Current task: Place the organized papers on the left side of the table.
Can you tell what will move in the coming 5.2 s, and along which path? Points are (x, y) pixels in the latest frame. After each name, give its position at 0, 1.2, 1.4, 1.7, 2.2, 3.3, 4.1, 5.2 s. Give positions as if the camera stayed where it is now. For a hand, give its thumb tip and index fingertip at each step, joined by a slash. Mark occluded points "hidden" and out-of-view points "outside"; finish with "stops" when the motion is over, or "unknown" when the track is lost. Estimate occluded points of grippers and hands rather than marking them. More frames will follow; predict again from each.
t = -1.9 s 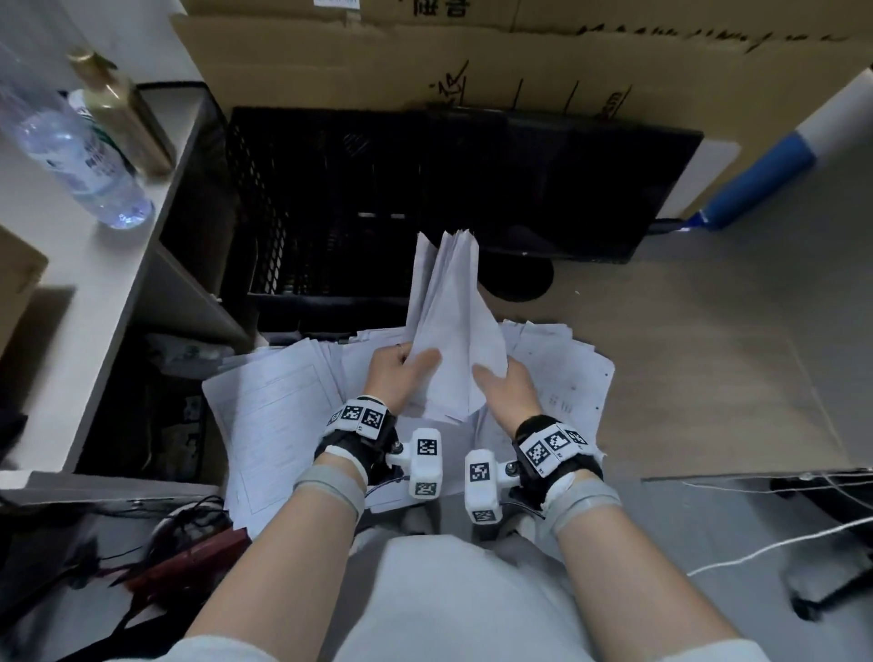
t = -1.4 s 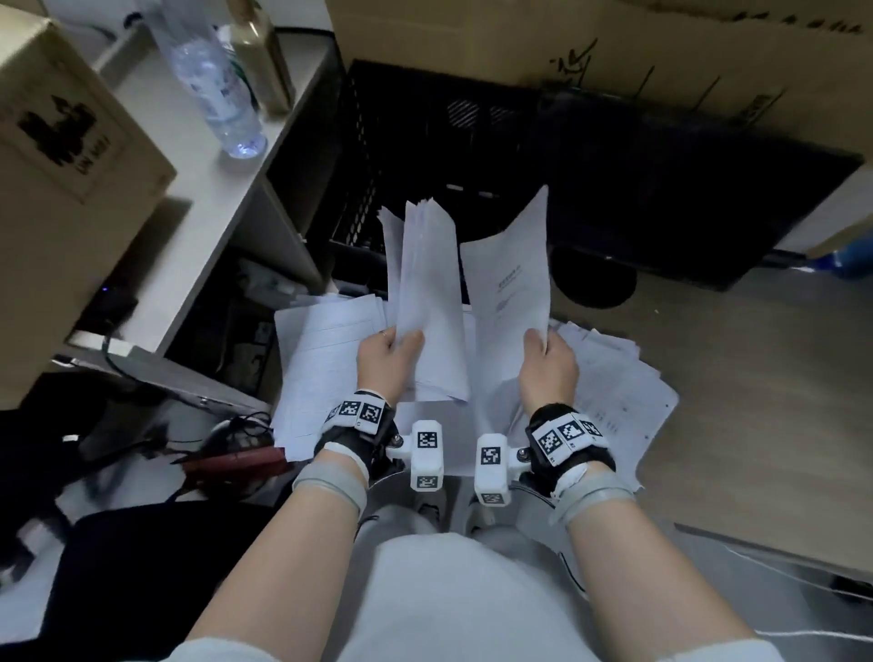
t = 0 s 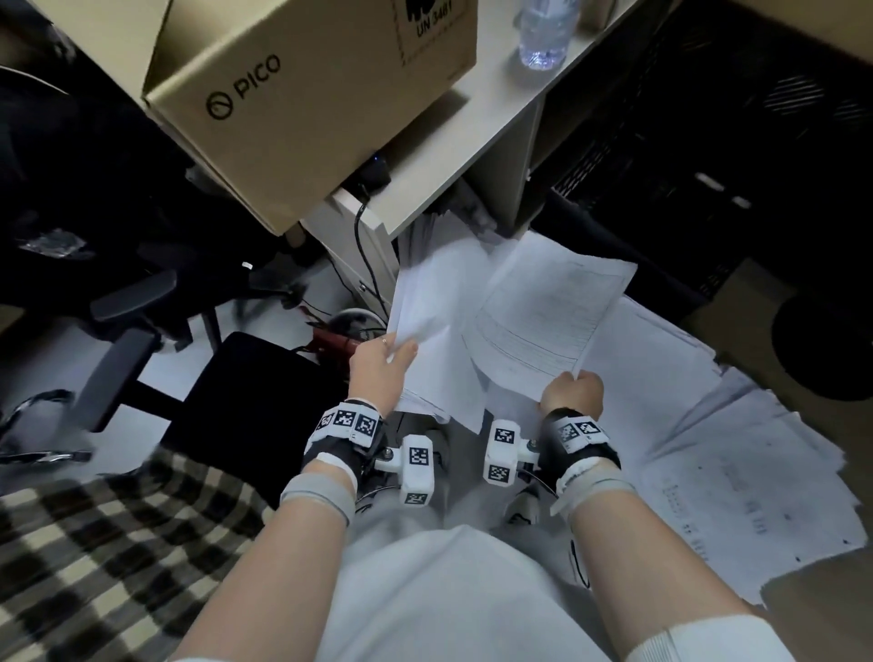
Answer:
folded stack of white papers: (436, 321) (350, 362) (346, 342) (349, 326) (399, 381) (672, 317) (722, 300) (829, 379)
printed paper sheet: (548, 314) (501, 316) (495, 313) (494, 309) (495, 317) stops
left hand: (412, 342)/(410, 337) (339, 416)/(339, 410) (338, 396)/(334, 392) (341, 385)/(341, 381) (392, 414)/(394, 417) (629, 348)/(641, 367) (685, 331)/(701, 357) (807, 418)/(796, 420)
right hand: (568, 373)/(572, 373) (548, 373)/(540, 372) (532, 363)/(526, 363) (510, 369)/(538, 369) (464, 387)/(468, 383) (695, 363)/(664, 354) (670, 340)/(741, 316) outside/(823, 400)

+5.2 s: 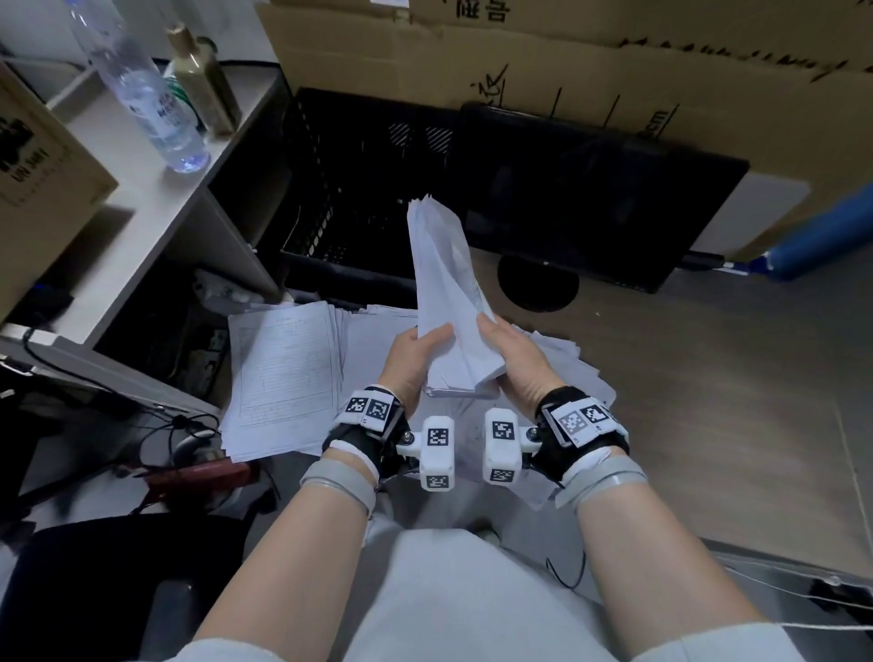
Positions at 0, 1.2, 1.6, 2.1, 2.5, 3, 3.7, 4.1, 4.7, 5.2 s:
folded stack of white papers: (450, 298) (210, 296) (197, 333) (234, 327) (295, 304) (317, 300) (229, 294) (207, 316) (221, 316) (201, 333)
printed paper sheet: hidden (297, 353) (274, 361) (221, 354) (221, 354) (221, 354) hidden hidden hidden hidden
printed paper sheet: hidden hidden hidden hidden hidden (378, 312) (352, 343) (319, 366) (327, 367) (307, 369)
left hand: (454, 328)/(460, 334) (207, 339)/(217, 362) (193, 379)/(183, 392) (230, 355)/(235, 381) (278, 330)/(303, 335) (308, 345)/(307, 348) (220, 340)/(226, 346) (201, 364)/(202, 360) (212, 362)/(212, 358) (194, 374)/(196, 373)
right hand: (474, 314)/(464, 313) (352, 371)/(348, 384) (304, 391)/(309, 396) (272, 368)/(291, 347) (269, 368)/(316, 313) (345, 341)/(345, 343) (365, 371)/(359, 391) (311, 387)/(313, 399) (313, 392)/(324, 376) (305, 385)/(321, 369)

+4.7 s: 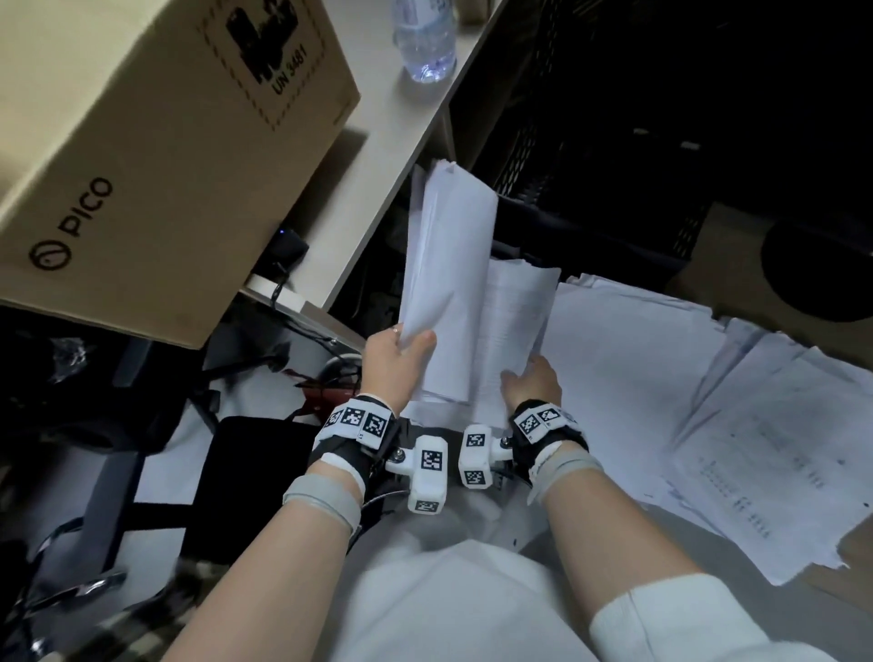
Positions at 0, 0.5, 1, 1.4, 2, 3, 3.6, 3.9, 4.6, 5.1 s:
folded stack of white papers: (447, 280) (415, 293) (543, 261) (629, 271) (680, 309) (817, 358) (689, 285) (621, 280) (532, 325) (608, 318)
printed paper sheet: (511, 334) (488, 332) (454, 335) stops
blank white paper sheet: hidden hidden hidden hidden hidden hidden hidden (764, 311) (663, 381) (846, 374)
left hand: (431, 334)/(433, 331) (405, 340)/(406, 339) (514, 291)/(542, 307) (623, 331)/(632, 330) (664, 361)/(650, 362) (822, 398)/(828, 420) (707, 346)/(714, 350) (617, 347)/(587, 365) (520, 377)/(520, 390) (601, 374)/(603, 383)
right hand: (516, 375)/(524, 355) (506, 364)/(521, 345) (531, 347)/(566, 291) (604, 349)/(651, 291) (757, 366)/(724, 366) (858, 443)/(840, 387) (682, 403)/(716, 318) (691, 355)/(693, 362) (673, 436)/(685, 436) (623, 367)/(640, 343)

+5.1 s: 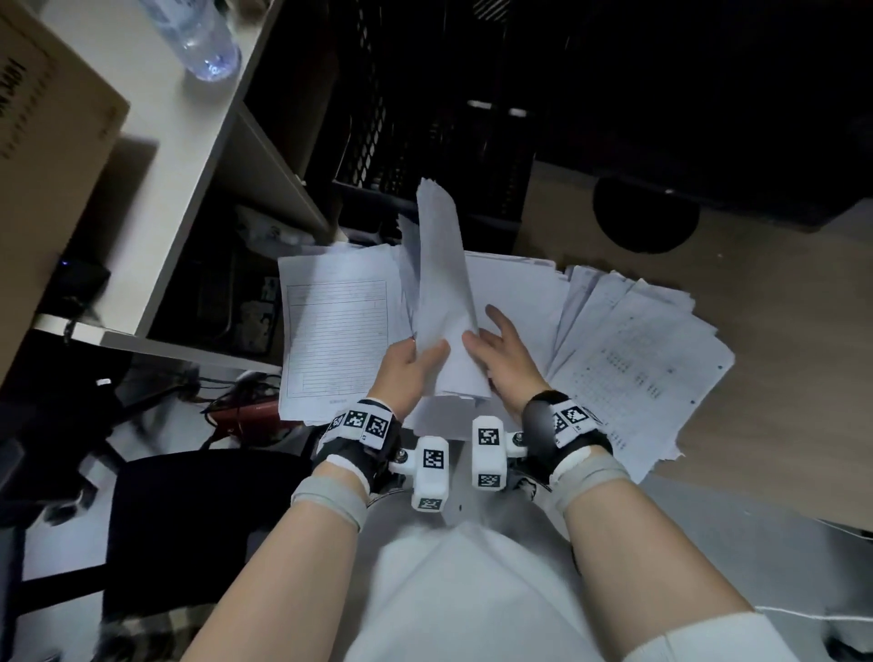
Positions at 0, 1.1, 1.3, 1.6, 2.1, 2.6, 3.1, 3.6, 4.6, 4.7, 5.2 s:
folded stack of white papers: (443, 291) (463, 284) (455, 265) (451, 259) (440, 267) (423, 275) (398, 306) (438, 297) (490, 287) (490, 286) (453, 274)
blank white paper sheet: hidden hidden (517, 267) (516, 269) (510, 273) (483, 287) (478, 332) (554, 303) stops
left hand: (444, 343)/(449, 350) (474, 333)/(481, 336) (458, 334)/(471, 323) (451, 332)/(445, 316) (436, 341)/(440, 337) (415, 339)/(403, 325) (384, 346)/(370, 341) (424, 341)/(426, 338) (487, 337)/(501, 348) (492, 340)/(500, 340) (457, 333)/(459, 328)
right hand: (460, 332)/(481, 307) (478, 367)/(490, 307) (531, 335)/(537, 320) (536, 342)/(539, 357) (535, 353)/(533, 348) (516, 364)/(509, 369) (527, 387)/(521, 398) (480, 345)/(489, 339) (521, 312)/(513, 298) (508, 318)/(509, 301) (552, 308)/(540, 314)

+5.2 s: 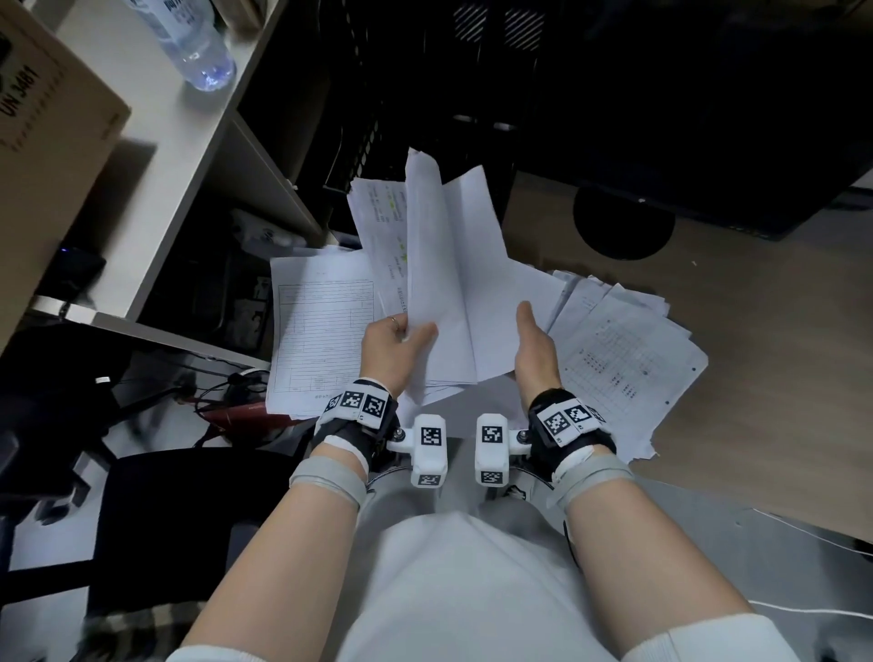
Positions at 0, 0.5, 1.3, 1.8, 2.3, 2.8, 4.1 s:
folded stack of white papers: (430, 270) (423, 272) (409, 272) (407, 287) (375, 311) (418, 292) (549, 280)
blank white paper sheet: hidden hidden (462, 293) (450, 298) (469, 333) (463, 329) (463, 329)
left hand: (433, 326)/(435, 321) (444, 299)/(443, 325) (413, 332)/(409, 343) (404, 326)/(391, 354) (365, 339)/(349, 365) (403, 329)/(385, 356) (541, 325)/(551, 361)
right hand: (521, 303)/(514, 311) (435, 335)/(454, 282) (499, 345)/(505, 347) (482, 324)/(472, 338) (521, 384)/(520, 388) (437, 332)/(460, 311) (585, 344)/(585, 294)

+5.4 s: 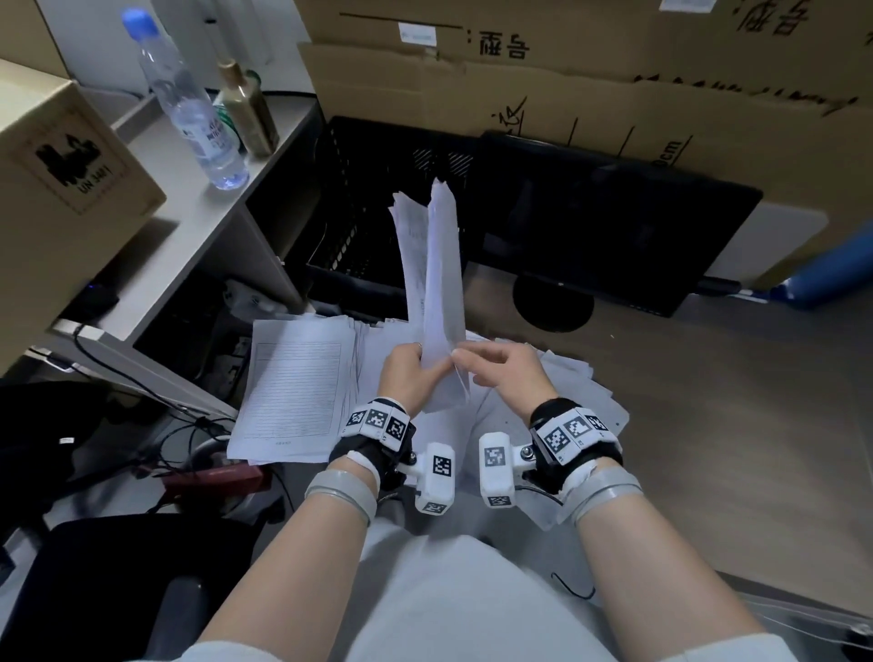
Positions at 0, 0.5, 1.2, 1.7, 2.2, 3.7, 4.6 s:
folded stack of white papers: (436, 289) (390, 248) (381, 307) (343, 344) (367, 341) (375, 343) (368, 352)
blank white paper sheet: hidden (358, 237) (378, 317) (396, 366) (387, 314) stops
left hand: (461, 351)/(441, 373) (400, 307)/(395, 334) (366, 345)/(365, 360) (332, 380)/(317, 409) (358, 355)/(377, 377) (386, 357)/(398, 375) (369, 383)/(356, 397)
right hand: (458, 349)/(455, 348) (418, 309)/(412, 314) (429, 360)/(446, 368) (439, 426)/(464, 428) (367, 381)/(398, 355) (390, 368)/(399, 359) (427, 395)/(443, 395)

